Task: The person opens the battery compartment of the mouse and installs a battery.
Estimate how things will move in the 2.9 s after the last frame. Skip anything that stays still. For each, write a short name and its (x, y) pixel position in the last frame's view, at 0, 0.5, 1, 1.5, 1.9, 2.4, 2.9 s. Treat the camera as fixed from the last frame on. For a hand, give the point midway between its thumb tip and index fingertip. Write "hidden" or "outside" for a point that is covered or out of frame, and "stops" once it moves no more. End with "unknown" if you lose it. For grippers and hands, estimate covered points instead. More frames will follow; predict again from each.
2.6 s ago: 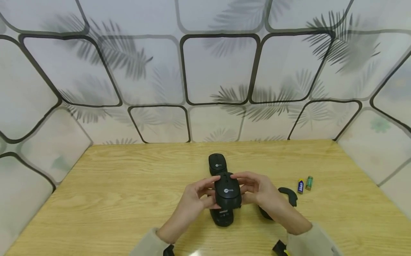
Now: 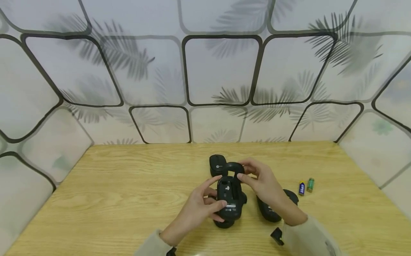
black battery cover: (235, 170) (254, 157) (265, 154) (271, 156) (272, 160) stops
right hand: (236, 170) (254, 155) (266, 151) (272, 154) (274, 158) (277, 158) (282, 156)

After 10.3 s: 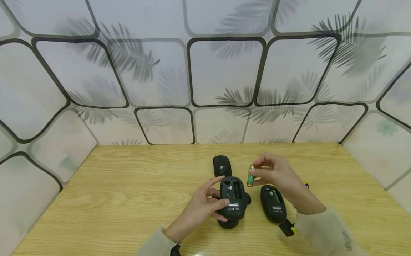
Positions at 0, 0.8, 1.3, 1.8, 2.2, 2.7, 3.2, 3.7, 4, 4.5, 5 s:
black wireless mouse: (232, 198) (233, 199) (232, 197) (232, 197) (233, 198) (232, 198) (233, 199) (233, 199) (235, 199) (244, 186) (248, 172)
green battery: (251, 177) (240, 185) (236, 188) (237, 190) (238, 192) (237, 191) (238, 194) (238, 193) (239, 193) (248, 179) (251, 165)
left hand: (227, 188) (227, 188) (226, 187) (228, 188) (228, 190) (228, 190) (228, 191) (229, 191) (229, 191) (239, 176) (240, 164)
right hand: (250, 170) (240, 176) (235, 177) (231, 184) (231, 184) (230, 184) (232, 183) (232, 186) (232, 187) (243, 172) (249, 159)

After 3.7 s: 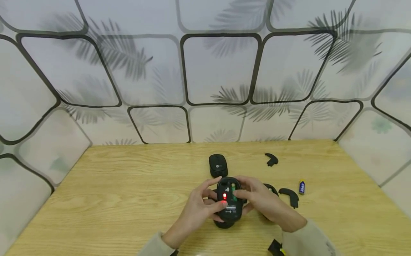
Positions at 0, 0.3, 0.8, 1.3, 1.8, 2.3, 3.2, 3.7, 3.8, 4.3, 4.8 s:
black wireless mouse: (229, 199) (230, 201) (244, 187) (247, 171) (250, 163) (253, 160) (261, 161) stops
green battery: (234, 193) (235, 193) (244, 178) (247, 164) (250, 156) (253, 154) (260, 156) stops
left hand: (225, 191) (225, 191) (234, 175) (236, 163) (239, 157) (243, 155) (250, 157) (251, 160) (251, 160) (244, 155) (231, 149)
right hand: (228, 186) (228, 186) (239, 172) (245, 158) (251, 154) (256, 154) (263, 157) (262, 157) (263, 157) (266, 148) (255, 144)

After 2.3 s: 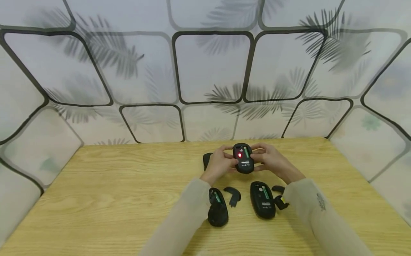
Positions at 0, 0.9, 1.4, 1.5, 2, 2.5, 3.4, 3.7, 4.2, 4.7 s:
black wireless mouse: (243, 159) (252, 159) stops
green battery: (247, 152) (253, 154) stops
left hand: (236, 154) (244, 156) (244, 158) (245, 158) (238, 153) (225, 147) (203, 150) (203, 153) (204, 156) (205, 156)
right hand: (249, 152) (256, 155) (256, 155) (256, 155) (260, 146) (248, 143) (221, 148) (219, 152) (217, 155) (216, 151)

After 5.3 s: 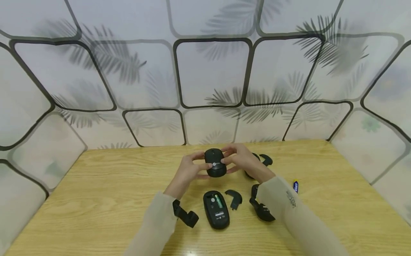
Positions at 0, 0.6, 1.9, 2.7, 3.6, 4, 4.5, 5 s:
black wireless mouse: (216, 163) (218, 180) (221, 195) (222, 193) (221, 191) (223, 203) stops
black battery cover: hidden hidden hidden hidden (224, 178) (226, 185) stops
left hand: (209, 159) (211, 174) (215, 187) (213, 186) (218, 188) (221, 189) stops
right hand: (221, 155) (225, 171) (230, 185) (231, 181) (229, 192) (224, 184) (223, 187) (222, 187)

